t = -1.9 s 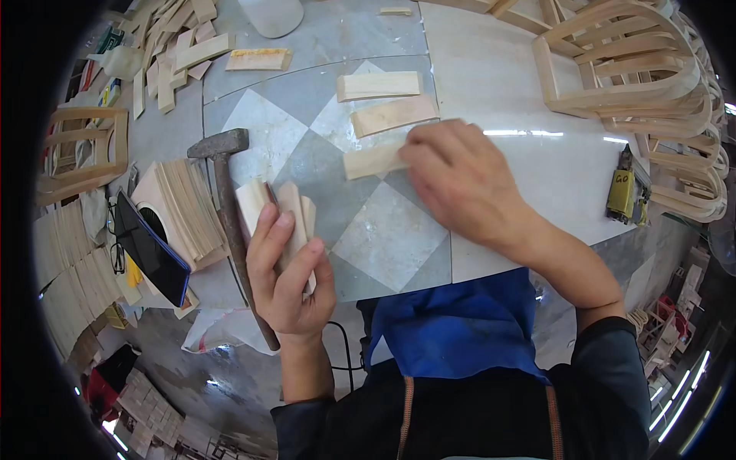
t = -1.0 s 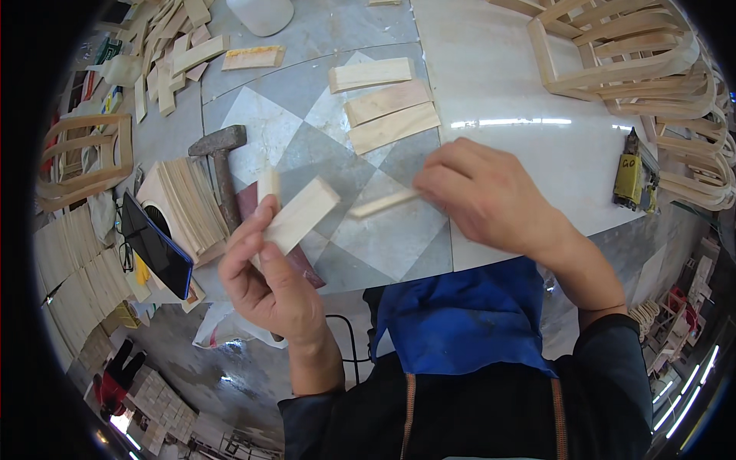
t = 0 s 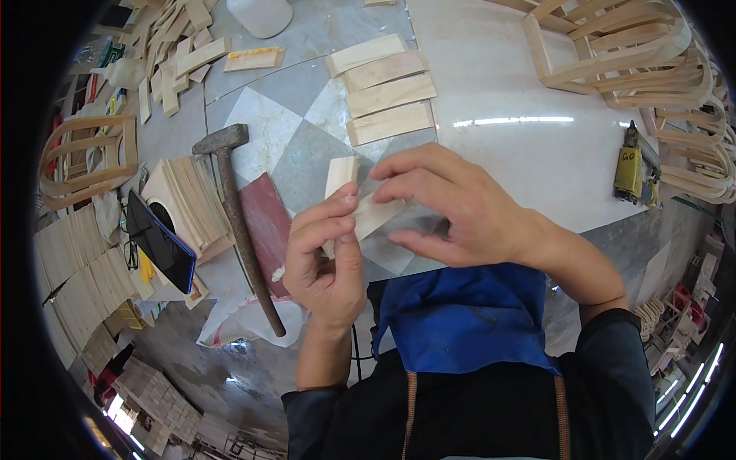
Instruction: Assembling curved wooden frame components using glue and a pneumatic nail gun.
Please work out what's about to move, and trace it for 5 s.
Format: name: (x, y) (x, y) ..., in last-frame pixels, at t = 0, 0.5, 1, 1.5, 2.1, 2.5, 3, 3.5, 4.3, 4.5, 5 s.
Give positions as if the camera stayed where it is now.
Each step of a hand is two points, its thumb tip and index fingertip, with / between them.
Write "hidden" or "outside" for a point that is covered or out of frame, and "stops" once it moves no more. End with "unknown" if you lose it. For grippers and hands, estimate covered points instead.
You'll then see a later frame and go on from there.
pinkish wooden slat: (391, 95) (391, 95) (391, 95) (391, 95) (391, 95) (391, 95) (391, 95) (391, 95) (391, 95) (388, 73) (379, 83)
pale wooden slat: (377, 213) (388, 151) (392, 136) stops
pale wooden slat: (342, 182) (314, 206) (390, 220) (387, 185) (393, 176) (380, 181) (386, 189) (381, 151) (397, 149) stops
yellow-stained wooden slat: (253, 59) (253, 59) (253, 59) (253, 59) (253, 59) (253, 59) (253, 63) (251, 73) (396, 186) stops
left hand: (347, 230)/(347, 224) (338, 249)/(332, 237) (386, 268)/(401, 258) (304, 222)/(292, 193) (362, 201)/(359, 169) (286, 151)/(282, 108) (233, 87)/(243, 56) (238, 95)/(239, 74) (390, 207)/(397, 168) (377, 176)/(357, 126) (335, 107)/(329, 95)
right hand: (403, 215)/(390, 196) (423, 165)/(415, 149) (419, 227)/(407, 217) (425, 186)/(418, 178) (429, 172)/(426, 160) (418, 190)/(405, 178) (412, 190)/(408, 183) (404, 158)/(399, 152) (435, 61)/(430, 43) (434, 76)/(433, 60) (431, 84)/(433, 75)

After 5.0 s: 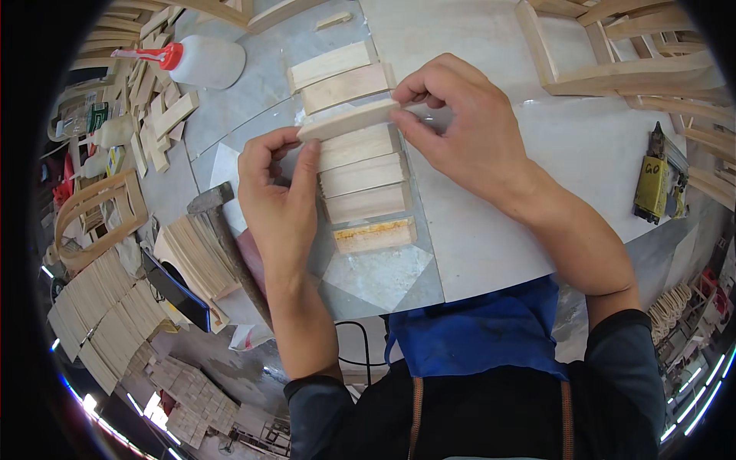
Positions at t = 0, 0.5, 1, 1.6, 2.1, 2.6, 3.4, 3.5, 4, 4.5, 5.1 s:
pale wooden slat: (332, 64) (332, 64) (332, 64) (331, 63) (331, 61) (344, 53) (340, 29) (336, 29) (329, 34) (326, 35) (332, 32)
tan wooden slat: (344, 87) (344, 87) (338, 89) (337, 85) (337, 85) (348, 78) (345, 52) (345, 52) (330, 58) (332, 56) (336, 54)
pinkish wooden slat: (348, 120) (355, 119) (346, 116) (345, 113) (344, 112) (357, 106) (351, 73) (350, 74) (327, 83) (333, 80) (339, 78)
pale wooden slat: (358, 147) (358, 147) (353, 143) (358, 139) (357, 139) (344, 134) (338, 122) (338, 120) (334, 112) (338, 108) (343, 104)
pale wooden slat: (362, 176) (362, 176) (372, 165) (355, 170) (372, 165) hidden hidden hidden (344, 138) (348, 133) (352, 131)
pale wooden slat: (367, 205) (367, 205) (375, 204) (372, 202) (375, 202) (352, 202) (339, 166) (341, 166) (356, 163) (358, 157) (359, 157)
yellow-stained wooden slat: (374, 236) (374, 236) (374, 236) (374, 236) (374, 236) (370, 235) (351, 188) (352, 187) (364, 186) stops
left hand: (310, 150)/(303, 135) (317, 153)/(299, 124) (355, 153)/(287, 102) (324, 144)/(270, 107) unknown
right hand: (409, 110)/(408, 100) (416, 126)/(406, 94) (356, 172)/(390, 67) (354, 171)/(393, 59) (358, 181)/(388, 67) (372, 263)/(339, 165) (351, 201)/(330, 116) (351, 201)/(331, 114) (363, 196)/(356, 88) (372, 193)/(373, 79) (359, 204)/(381, 72)

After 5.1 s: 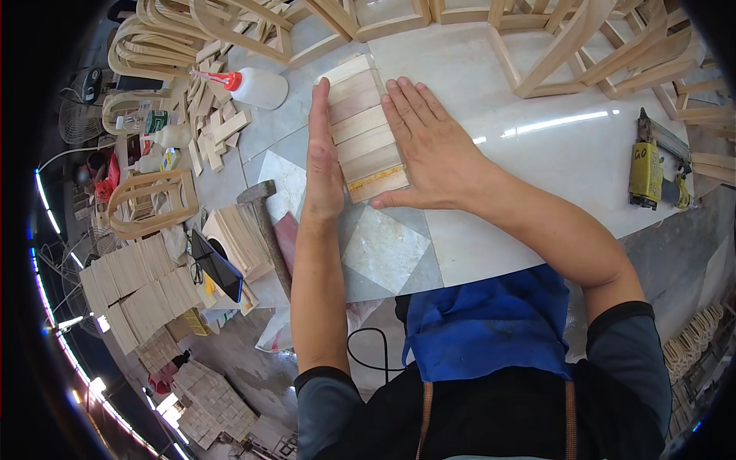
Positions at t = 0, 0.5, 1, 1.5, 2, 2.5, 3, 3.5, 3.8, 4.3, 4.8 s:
pale wooden slat: hidden hidden hidden hidden hidden hidden hidden (395, 222) (392, 224) (376, 238) (370, 242)
pinkish wooden slat: hidden hidden hidden hidden hidden hidden hidden (402, 238) (391, 246) (392, 258) (382, 261)
narrow wooden slat: hidden hidden hidden hidden hidden hidden (217, 123) (235, 148) stops
right hand: (373, 201)/(386, 99) (373, 192)/(389, 97) (377, 183)/(390, 97) (387, 173)/(393, 97) (358, 183)/(374, 102) (365, 177)/(377, 101) (370, 172)/(379, 101) (377, 168)/(365, 112) (423, 247)/(410, 233) (428, 254)/(419, 248) (403, 258)/(401, 249)

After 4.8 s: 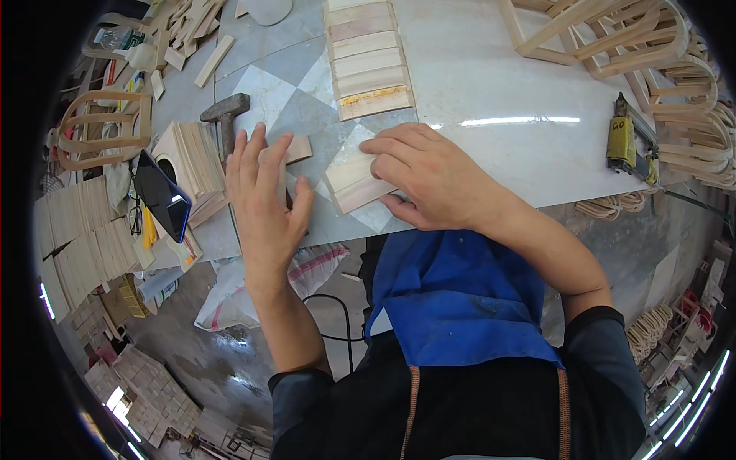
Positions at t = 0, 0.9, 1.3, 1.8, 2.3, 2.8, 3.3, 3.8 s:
pale wooden slat: (352, 170) (372, 125) (372, 125) (372, 125) (372, 125) (372, 125) (369, 123) hidden
pinkish wooden slat: (365, 193) (369, 148) (369, 148) (369, 148) (369, 148) (382, 145) (384, 144) (374, 156)
pale wooden slat: hidden (373, 190) (386, 182) (377, 170) (380, 170) stops
pale wooden slat: hidden (339, 183) (331, 188) (378, 206) (383, 194) (388, 194) stops
left hand: (298, 182)/(293, 139) (340, 194)/(345, 168) (328, 205)/(321, 183) (370, 223)/(371, 203) (390, 213)/(339, 154) (399, 209)/(338, 142) (382, 153)/(331, 92) (380, 116)/(340, 67)
right hand: (386, 193)/(388, 179) (387, 200)/(383, 173) (408, 196)/(402, 172) (413, 183)/(407, 159) (417, 213)/(422, 159) (409, 217)/(428, 146) (385, 153)/(405, 81) (364, 124)/(372, 62)

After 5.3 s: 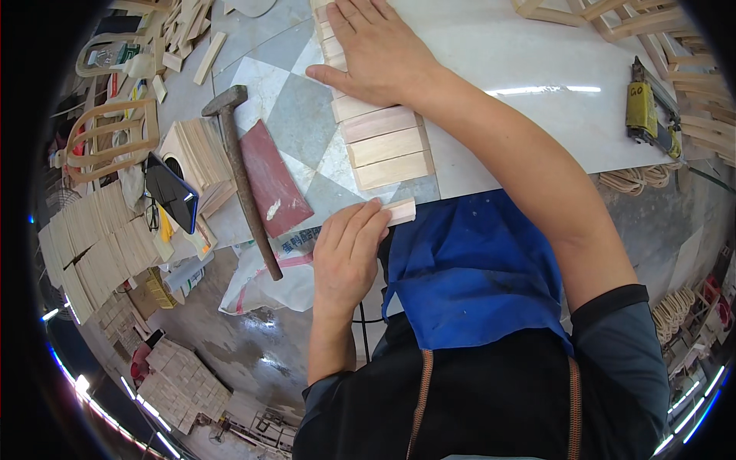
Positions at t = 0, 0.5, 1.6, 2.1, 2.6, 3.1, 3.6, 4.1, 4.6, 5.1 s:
pale wooden slat: (394, 214) (383, 195) (408, 192) (401, 190) stops
left hand: (385, 228)/(387, 210) (375, 213)/(370, 194) (400, 209)/(395, 180) (410, 199)/(344, 146) (423, 202)/(326, 126) (425, 208)/(336, 108) stops
right hand: (310, 64)/(332, 4) (308, 65)/(331, 6) (308, 65)/(330, 7) (311, 61)/(337, 1) (317, 68)/(340, 5) (313, 69)/(338, 5) (366, 38)/outside (326, 59)/(354, 4) (310, 70)/(339, 3) (299, 38)/outside

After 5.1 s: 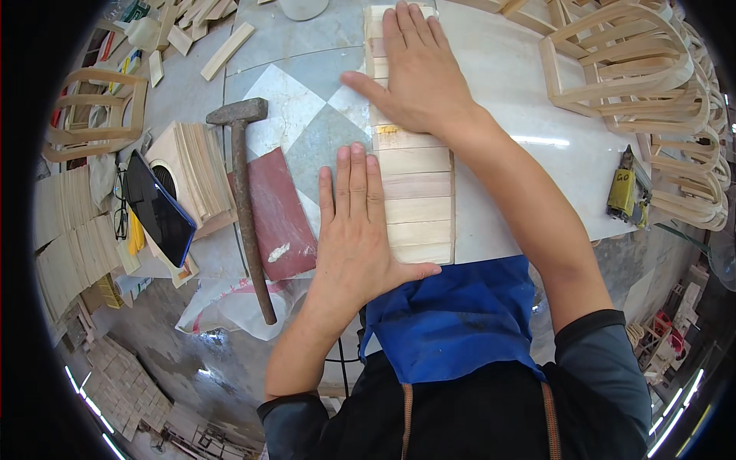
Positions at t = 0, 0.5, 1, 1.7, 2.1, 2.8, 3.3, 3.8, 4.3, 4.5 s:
white glue bottle with red nozzle: (302, 8) (302, 8) (302, 8) (302, 8) (302, 8) (353, 80) (402, 160) (413, 195) (416, 195) (425, 189)
right hand: (342, 63)/outside (344, 63)/(387, 6) (335, 61)/(380, 10) (335, 34)/outside outside outside/(300, 1) (376, 243)/(363, 139) (377, 278)/(380, 145) (374, 282)/(391, 144) (377, 271)/(398, 127)

